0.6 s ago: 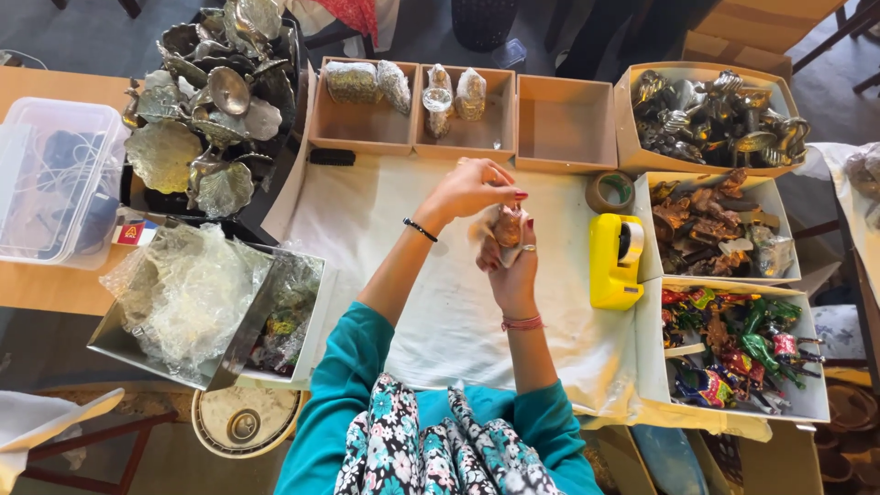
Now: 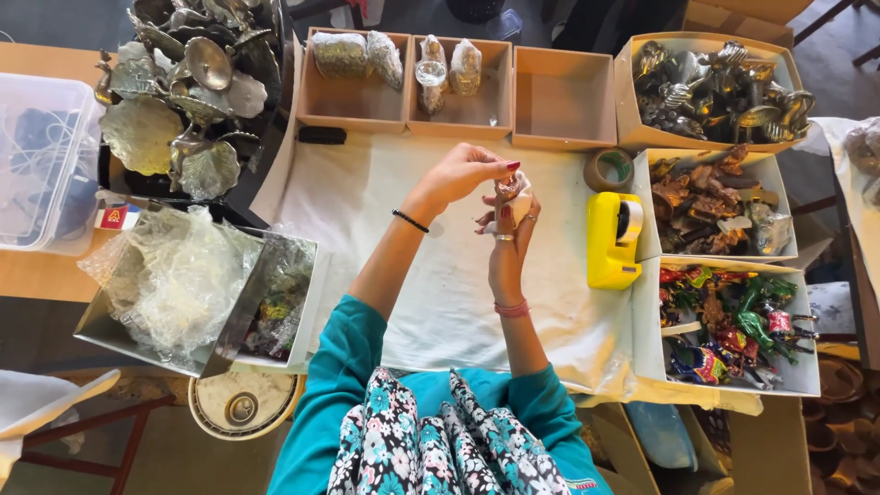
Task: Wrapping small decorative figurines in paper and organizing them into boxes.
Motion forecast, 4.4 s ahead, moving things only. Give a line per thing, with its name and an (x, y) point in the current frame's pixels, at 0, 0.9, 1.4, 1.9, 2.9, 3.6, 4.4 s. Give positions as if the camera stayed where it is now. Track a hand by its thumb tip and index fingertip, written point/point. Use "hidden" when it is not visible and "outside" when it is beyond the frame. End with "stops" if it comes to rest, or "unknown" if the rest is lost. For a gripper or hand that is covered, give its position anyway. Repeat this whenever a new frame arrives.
small brown figurine: (509, 203) (527, 210) (471, 179) (495, 199) (492, 225) (487, 226) (502, 215)
white wiping cloth: (517, 193) (532, 201) (522, 186) (490, 173) (509, 208) (507, 217) (517, 207)
left hand: (514, 168)/(512, 180) (531, 221)/(529, 181) (477, 175)/(476, 160) (508, 214)/(502, 191) (493, 216)/(479, 200) (480, 218)/(469, 202) (497, 217)/(494, 229)
right hand: (514, 206)/(506, 189) (533, 212)/(511, 210) (532, 208)/(518, 189) (524, 210)/(499, 184) (544, 212)/(528, 197) (509, 203)/(497, 208) (527, 206)/(514, 209)

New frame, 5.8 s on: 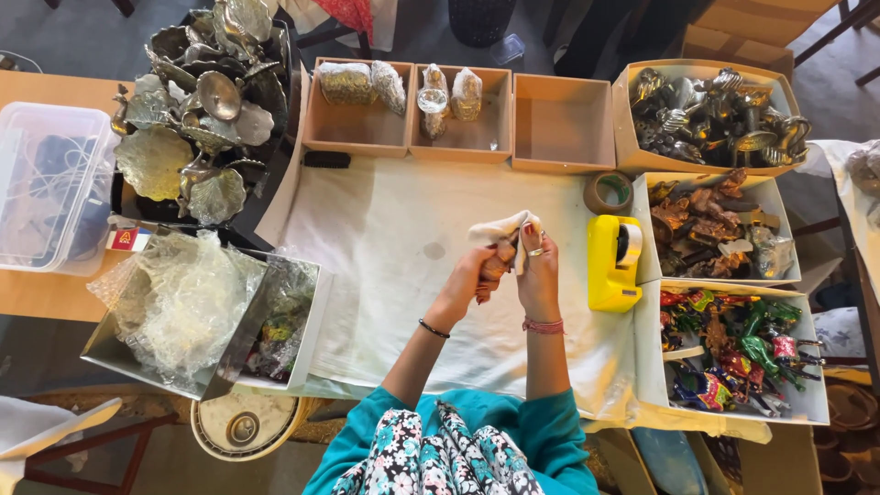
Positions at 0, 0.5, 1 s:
small brown figurine: (496, 261) (493, 250) (488, 224)
white wiping cloth: (512, 230) (532, 229) (494, 192)
left hand: (490, 249)/(499, 267) (482, 239)/(497, 260) (486, 229)/(489, 227)
right hand: (533, 226)/(518, 227) (551, 218)/(538, 220) (502, 225)/(513, 194)

